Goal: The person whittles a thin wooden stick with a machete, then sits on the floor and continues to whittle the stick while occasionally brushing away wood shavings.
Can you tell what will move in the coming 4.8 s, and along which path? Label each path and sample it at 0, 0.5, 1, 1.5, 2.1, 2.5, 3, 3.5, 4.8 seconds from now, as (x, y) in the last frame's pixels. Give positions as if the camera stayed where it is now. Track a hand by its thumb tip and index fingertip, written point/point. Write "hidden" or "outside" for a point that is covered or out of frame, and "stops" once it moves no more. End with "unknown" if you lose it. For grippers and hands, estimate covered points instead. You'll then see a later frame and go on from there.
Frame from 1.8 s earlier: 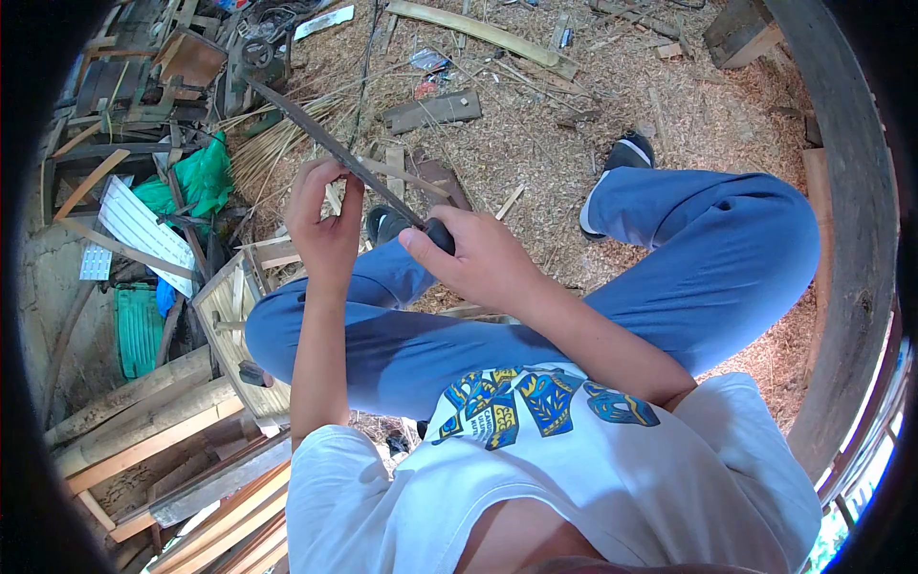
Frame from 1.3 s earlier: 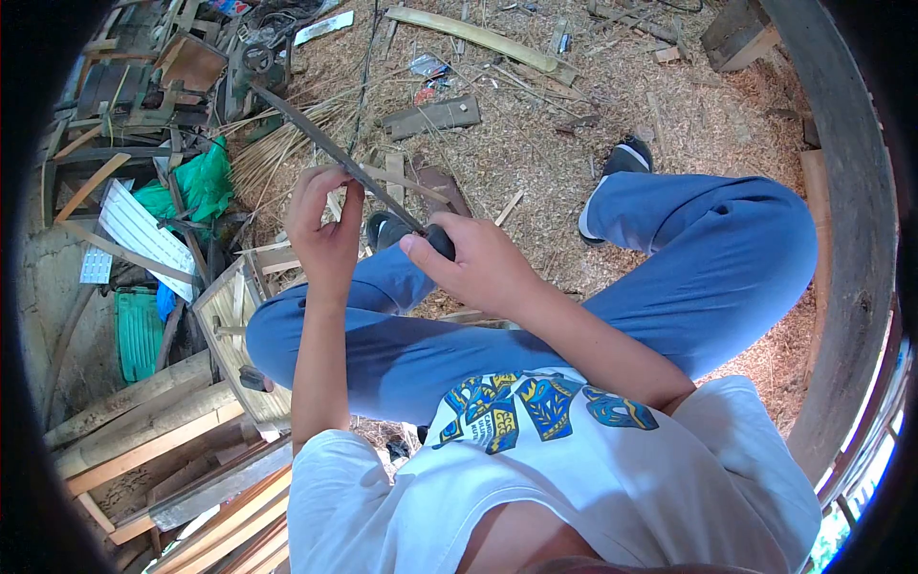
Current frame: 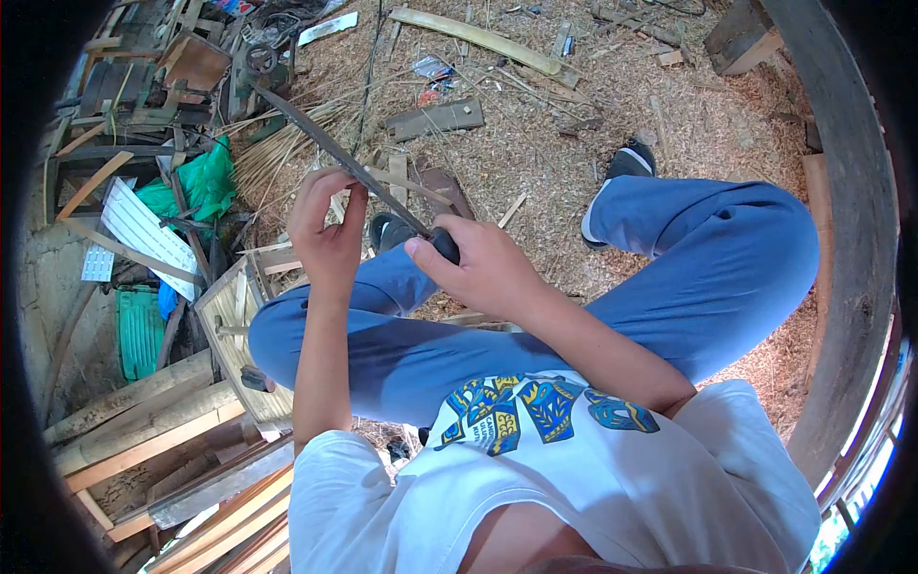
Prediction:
machete with black handle: (370, 184) (373, 184) (375, 183) (375, 180) (383, 180) (385, 170) (388, 174) (384, 174) (384, 164)
thin bamboo stick: (406, 184) (403, 183) (402, 180) (397, 173) (334, 163) hidden hidden hidden (356, 177)
left hand: (358, 187)/(353, 178) (359, 187)/(355, 176) (363, 187)/(358, 178) (364, 186)/(360, 176) (295, 146)/(285, 146) outside (438, 25)/outside outside (311, 172)/(301, 158)
right hand: (409, 251)/(442, 258) (411, 250)/(449, 260) (416, 240)/(451, 259) (415, 227)/(452, 249) (417, 223)/(462, 254) stops

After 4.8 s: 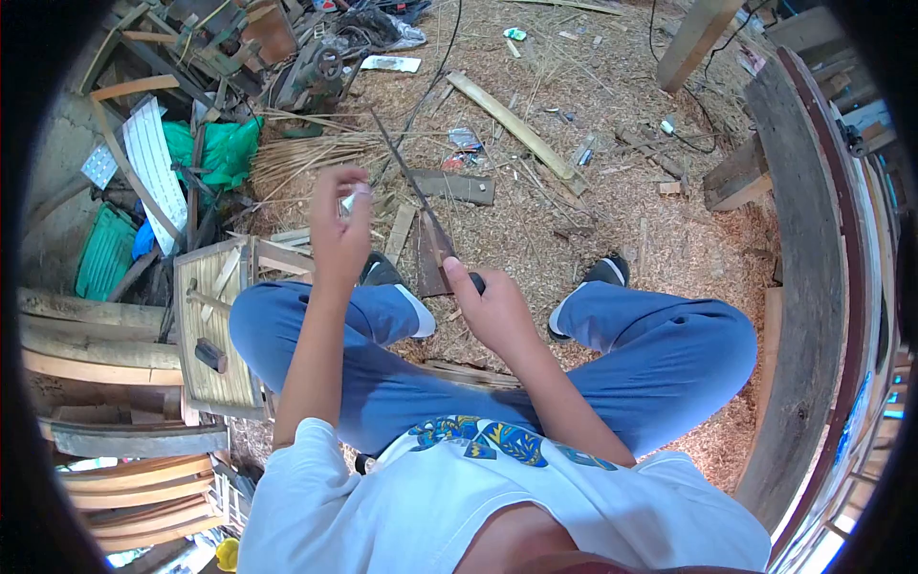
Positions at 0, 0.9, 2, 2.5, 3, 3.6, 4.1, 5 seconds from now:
machete with black handle: (427, 208) (422, 211) (415, 205) (413, 213) (411, 215) (412, 216) (405, 208) (410, 209)
thin bamboo stick: (402, 210) (426, 247) (425, 244) (424, 244) (420, 244) (418, 246) (411, 244) (418, 249)
left hand: (369, 189)/(363, 173) (425, 231)/(417, 224) (420, 228)/(410, 224) stops

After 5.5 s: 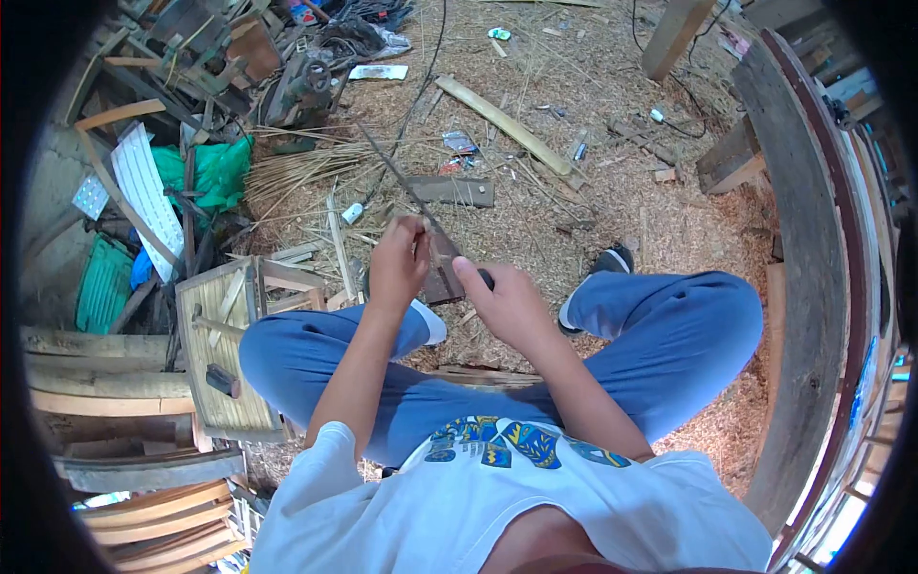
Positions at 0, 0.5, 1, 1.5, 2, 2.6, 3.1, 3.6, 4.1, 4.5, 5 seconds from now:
machete with black handle: (426, 212) (418, 219) (417, 219) (412, 218) (414, 227) (415, 225) (413, 226) (396, 251) (420, 250) (414, 238) (412, 238)
thin bamboo stick: (433, 247) (433, 230) (427, 236) (429, 233) (430, 238) (429, 237) (433, 229) (415, 240) (419, 230) (429, 226) (420, 231)
left hand: (426, 235)/(419, 228) (426, 236)/(421, 228) (417, 232)/(412, 226) (419, 229)/(411, 226) (415, 241)/(409, 235) (418, 235)/(409, 235) (368, 203)/(362, 174) (359, 234)/(368, 172) (369, 223)/(401, 186) (374, 203)/(381, 188) (387, 224)/(382, 217)
right hand: (456, 262)/(469, 291) (446, 279)/(464, 281) (441, 281)/(454, 280) (442, 280)/(453, 281) (440, 284)/(454, 291) (444, 278)/(458, 291) (442, 279)/(457, 290) (427, 295)/(450, 308) (443, 284)/(464, 305) (443, 280)/(462, 301) (440, 279)/(459, 298)

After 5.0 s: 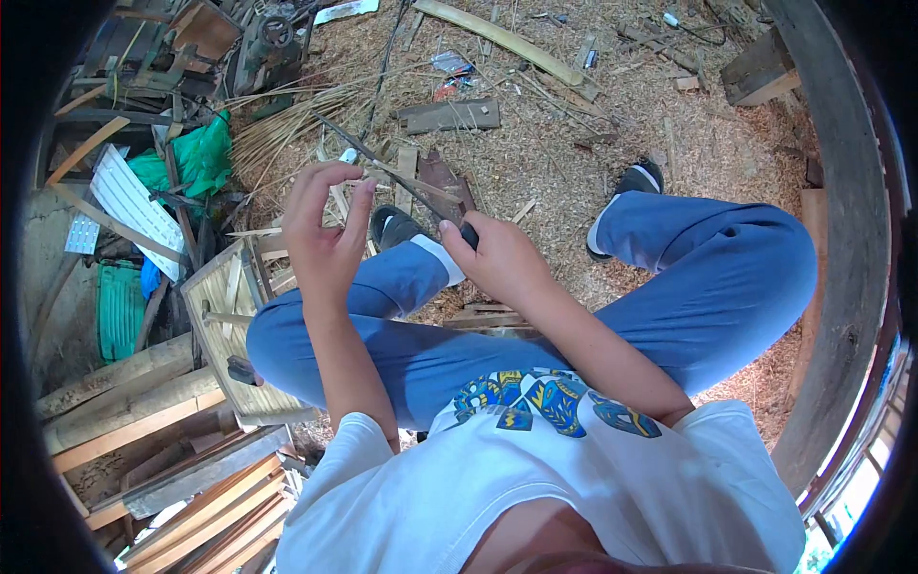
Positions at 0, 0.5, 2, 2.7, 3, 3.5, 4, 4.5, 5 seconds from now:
machete with black handle: (404, 185) (394, 187) (455, 208) (481, 218) (487, 200) (452, 162) (478, 170) (467, 160) (420, 163)
thin bamboo stick: (407, 181) (400, 182) (387, 201) (389, 207) (372, 210) (378, 207) (398, 193) (399, 179) (404, 180)
left hand: (365, 181)/(356, 175) (357, 182)/(347, 186) (323, 188)/(316, 197) (320, 186)/(314, 193) (316, 188)/(311, 192) (343, 194)/(334, 192) (342, 165)/(337, 165) (350, 158)/(336, 148) (369, 164)/(353, 153)
right hand: (444, 230)/(471, 246) (434, 233)/(461, 243) (480, 236)/(504, 249) (491, 233)/(515, 250) (483, 196)/(506, 224) (449, 204)/(470, 231) (467, 204)/(478, 229) (460, 216)/(474, 225) (439, 250)/(459, 230)

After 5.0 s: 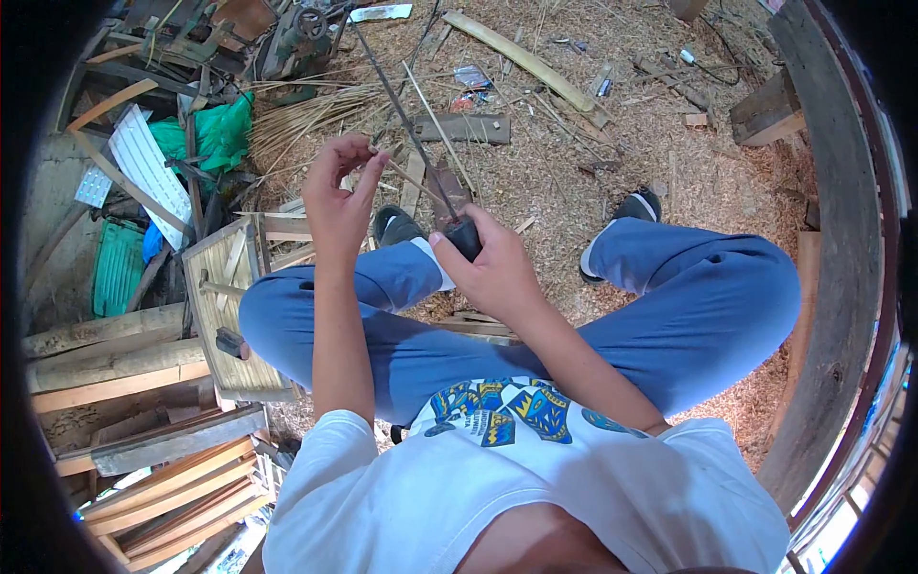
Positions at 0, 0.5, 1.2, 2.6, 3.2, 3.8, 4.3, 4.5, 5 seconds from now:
machete with black handle: (426, 161) (429, 157) (428, 175) (601, 142) (631, 146) (655, 156) (671, 165) (670, 164) (676, 171)
thin bamboo stick: (410, 175) (409, 175) (411, 179) (398, 139) (412, 137) (430, 142) (452, 137) stops
left hand: (380, 156)/(368, 144) (375, 157)/(370, 144) (378, 164)/(375, 153) (220, 199)/(228, 191) (223, 198)/(233, 193) (239, 190)/(245, 187) (253, 180)/(261, 179) (249, 180)/(259, 183) (261, 177)/(271, 175)
right hand: (433, 241)/(454, 227) (436, 240)/(460, 235) (429, 241)/(453, 243) (563, 153)/(571, 169) (596, 144)/(593, 146) (620, 138)/(617, 144) (634, 138)/(633, 144) (629, 138)/(629, 146) (636, 143)/(639, 149)

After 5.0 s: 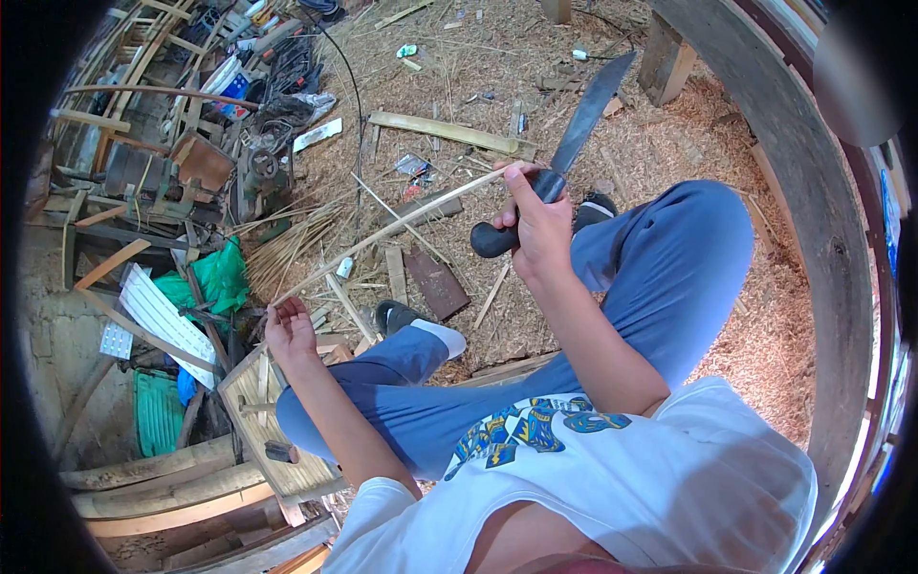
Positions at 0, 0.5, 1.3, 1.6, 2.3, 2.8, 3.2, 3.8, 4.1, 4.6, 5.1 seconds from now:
machete with black handle: (558, 171) (574, 167) (537, 173) (515, 186) (508, 192) (487, 211) (450, 229) (395, 235) (337, 230) (352, 268) (366, 249)
thin bamboo stick: (390, 228) (437, 219) (487, 246) (477, 264) (453, 258) (384, 244) (379, 252) (376, 266) (371, 267) (381, 272) (395, 275)
left hand: (265, 305)/(271, 301) (288, 286)/(301, 286) (426, 253)/(427, 236) (453, 268)/(457, 247) (453, 270)/(452, 258) (379, 243)/(377, 240) (374, 247)/(370, 246) (361, 257)/(355, 253) (363, 255)/(354, 250) (379, 266)/(373, 258) (394, 277)/(391, 264)
right hand: (511, 168)/(521, 171) (528, 167)/(536, 163) (482, 197)/(502, 186) (464, 210)/(481, 203) (472, 203)/(480, 207) (459, 226)/(461, 230) (433, 260)/(442, 260) (391, 277)/(411, 276) (344, 267)/(367, 279) (380, 312)/(396, 317) (390, 299)/(403, 304)

